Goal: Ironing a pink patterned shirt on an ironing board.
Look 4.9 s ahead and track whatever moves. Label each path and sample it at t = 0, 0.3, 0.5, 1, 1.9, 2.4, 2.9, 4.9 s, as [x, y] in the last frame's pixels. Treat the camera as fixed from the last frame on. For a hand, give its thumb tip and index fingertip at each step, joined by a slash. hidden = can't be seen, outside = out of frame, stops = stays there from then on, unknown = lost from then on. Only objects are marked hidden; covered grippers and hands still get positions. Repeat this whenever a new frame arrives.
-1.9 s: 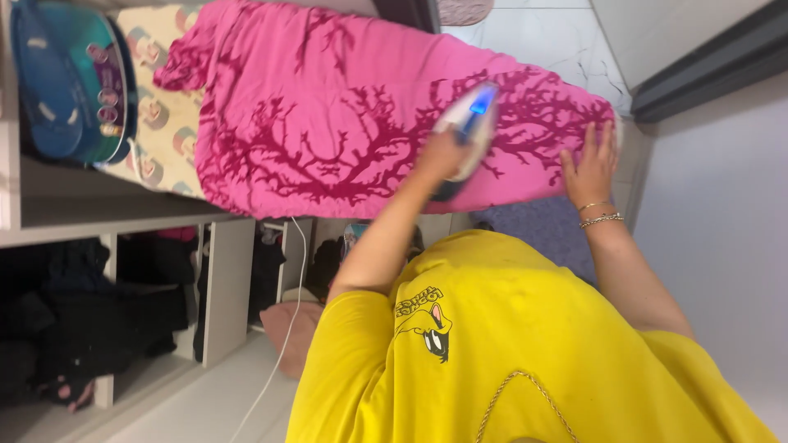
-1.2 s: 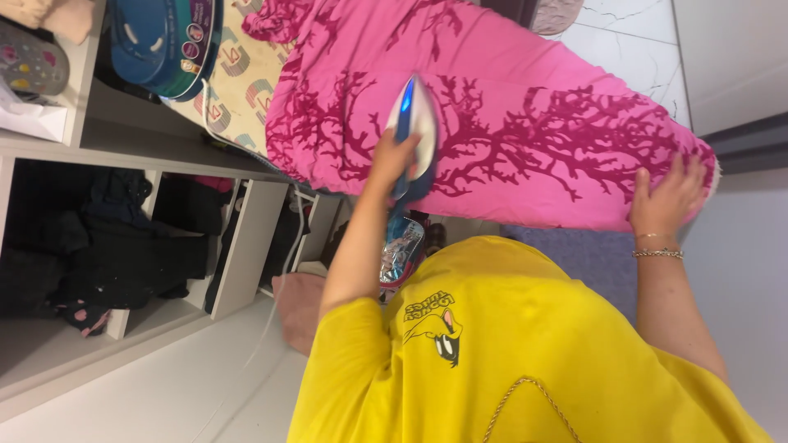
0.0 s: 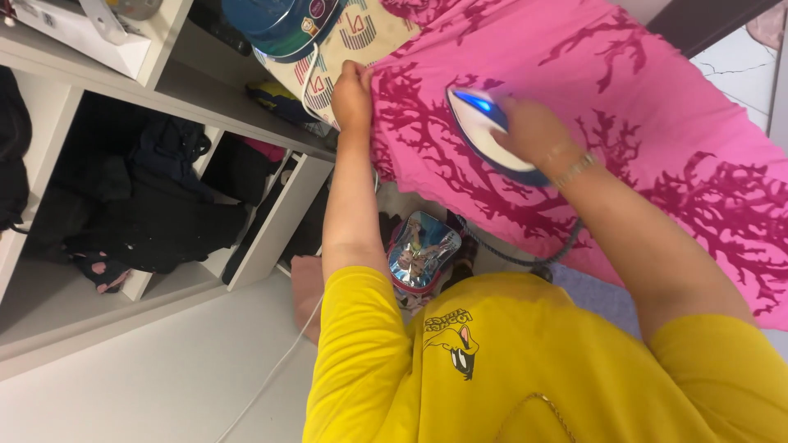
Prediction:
blue and white steam iron: [496, 135] [428, 93] [424, 137] [430, 163] [393, 147] [605, 206] [534, 128] [330, 43]
pink patterned shirt: [579, 135] [579, 135] [579, 135] [552, 117] [550, 134] [550, 134] [550, 134] [568, 157]
left hand: [370, 68]/[360, 74] [347, 79]/[343, 83] [376, 133]/[364, 141] [334, 140]/[335, 145] [405, 148]/[395, 150] [623, 218]/[615, 206] [543, 108]/[539, 118] [433, 43]/outside
right hand: [494, 132]/[494, 95] [426, 87]/[424, 47] [425, 138]/[410, 101] [429, 166]/[417, 130] [417, 103]/[418, 91] [655, 240]/[706, 227] [654, 247]/[709, 226] outside

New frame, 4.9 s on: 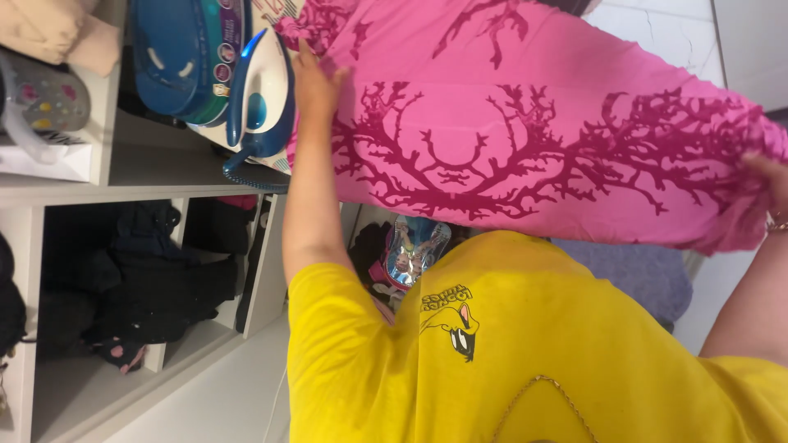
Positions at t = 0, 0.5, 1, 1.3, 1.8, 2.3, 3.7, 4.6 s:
blue and white steam iron: [261, 98] [261, 98] [261, 98] [261, 98] [261, 98] [261, 98] [628, 216] [637, 181]
pink patterned shirt: [517, 129] [530, 133] [510, 121] [506, 121] [503, 131] [498, 130] [463, 125] [469, 135]
left hand: [344, 70]/[298, 38] outside [327, 94]/[305, 72] [305, 147]/[299, 149] [267, 184]/[264, 185] [386, 179]/[386, 171] [652, 239]/[637, 208] [671, 195]/[648, 181]

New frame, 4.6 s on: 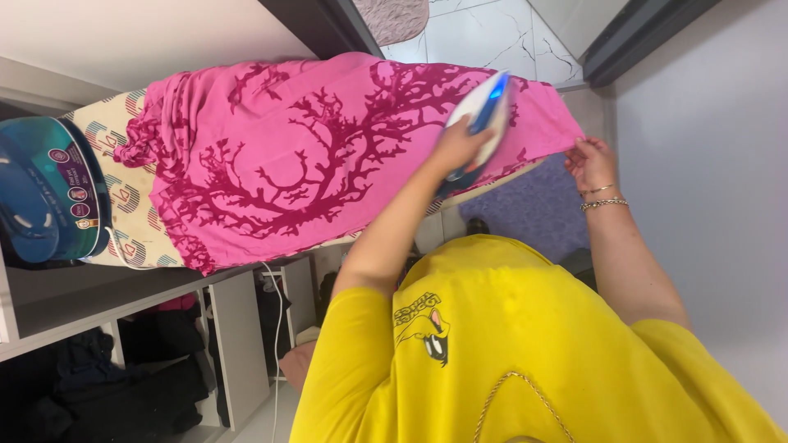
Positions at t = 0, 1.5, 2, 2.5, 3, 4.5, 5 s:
blue and white steam iron: [478, 129] [372, 142] [322, 177] [235, 196] [252, 210] [308, 181] [334, 151]
pink patterned shirt: [339, 148] [306, 134] [313, 112] [291, 115] [297, 116] [345, 132] [345, 132]
left hand: [493, 130]/[479, 127] [358, 163]/[350, 150] [213, 234]/[217, 240] [201, 247]/[195, 252] [200, 247]/[197, 247] [313, 189]/[305, 202] [340, 148]/[338, 153]
right hand: [579, 136]/[582, 136] [356, 151]/[362, 134] [307, 186]/[317, 165] [219, 202]/[219, 183] [240, 218]/[244, 199] [329, 160]/[328, 162] [563, 134]/[585, 126]

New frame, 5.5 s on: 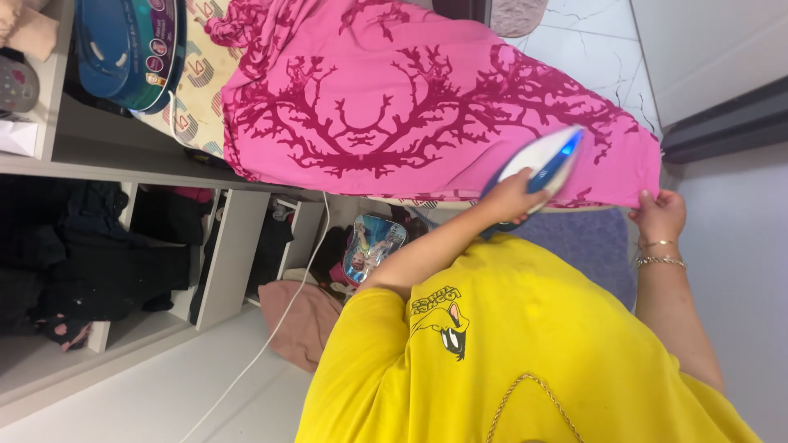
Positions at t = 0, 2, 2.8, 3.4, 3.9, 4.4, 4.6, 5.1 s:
blue and white steam iron: [536, 175] [165, 63] stops
pink patterned shirt: [425, 117] [489, 142] [483, 106] [474, 117] [483, 137] [477, 141] [460, 134] [472, 123]
left hand: [550, 194]/[539, 175] [316, 213]/[329, 207] [350, 142]/[356, 138] [382, 157]/[378, 153] [352, 129]/[349, 115] [292, 63]/[291, 54] [268, 76]/[262, 72] [293, 74]/[291, 67]
right hand: [644, 189]/[653, 189] [616, 273]/[656, 278] [621, 195]/[620, 188] [588, 171]/[590, 180] [578, 156]/[593, 143] [509, 118]/[513, 112] [561, 117]/[568, 116] [568, 97]/[572, 93]

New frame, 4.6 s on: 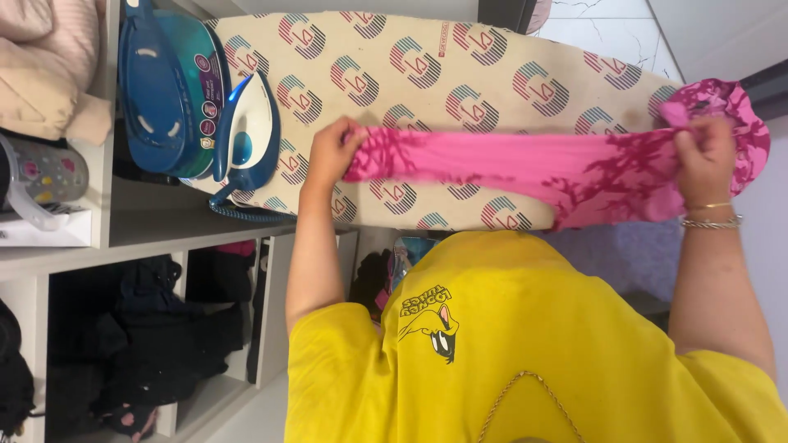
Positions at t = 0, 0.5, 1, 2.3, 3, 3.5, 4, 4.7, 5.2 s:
blue and white steam iron: [249, 133] [249, 133] [249, 133] [249, 133] [249, 133] [242, 135] [482, 175] [524, 182] [572, 140]
pink patterned shirt: [591, 172] [590, 154] [592, 158] [566, 171] [579, 169] [570, 165] [570, 165] [589, 148] [617, 145]
left hand: [363, 132]/[354, 128] [380, 123]/[376, 116] [401, 160]/[392, 140] [351, 184]/[334, 160] [265, 112]/[238, 97] [242, 123]/[231, 136] [501, 178]/[472, 170] [548, 187]/[518, 180] [553, 156]/[544, 144]
right hand: [681, 133]/[691, 132] [670, 105]/[676, 101] [441, 160]/[434, 136] [531, 156]/[549, 137] [597, 118]/[613, 110] [594, 135]/[614, 118] [619, 111]/[639, 98] [628, 134]/[646, 116] [570, 138]/[569, 139]

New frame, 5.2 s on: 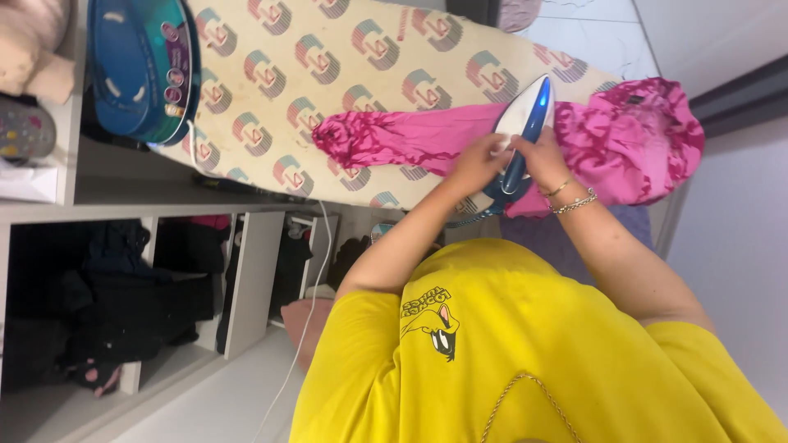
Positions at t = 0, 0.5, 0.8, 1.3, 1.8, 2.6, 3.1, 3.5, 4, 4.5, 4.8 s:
blue and white steam iron: [522, 135] [455, 182] [400, 126] [491, 158] [374, 144] [362, 158] [499, 133] [439, 184] [455, 131] [442, 166] [386, 133]
pink patterned shirt: [560, 141] [538, 146] [533, 147] [491, 147] [437, 190] stops
left hand: [501, 150]/[494, 139] [332, 150]/[324, 151] [325, 154]/[314, 150] [304, 127]/[300, 128] [307, 146]/[300, 141] [317, 145]/[308, 141] [324, 148]/[310, 143] [309, 146]/[306, 145] [419, 199]/[420, 182] [389, 200]/[394, 185] [335, 171]/[332, 158]
right hand: [517, 133]/[518, 134] [472, 190]/[473, 172] [407, 134]/[417, 113] [499, 168]/[508, 154] [390, 151]/[395, 133] [375, 166]/[381, 148] [504, 137]/[516, 130] [453, 191]/[454, 174] [469, 135]/[475, 123] [460, 174]/[462, 156] [394, 139]/[403, 120]

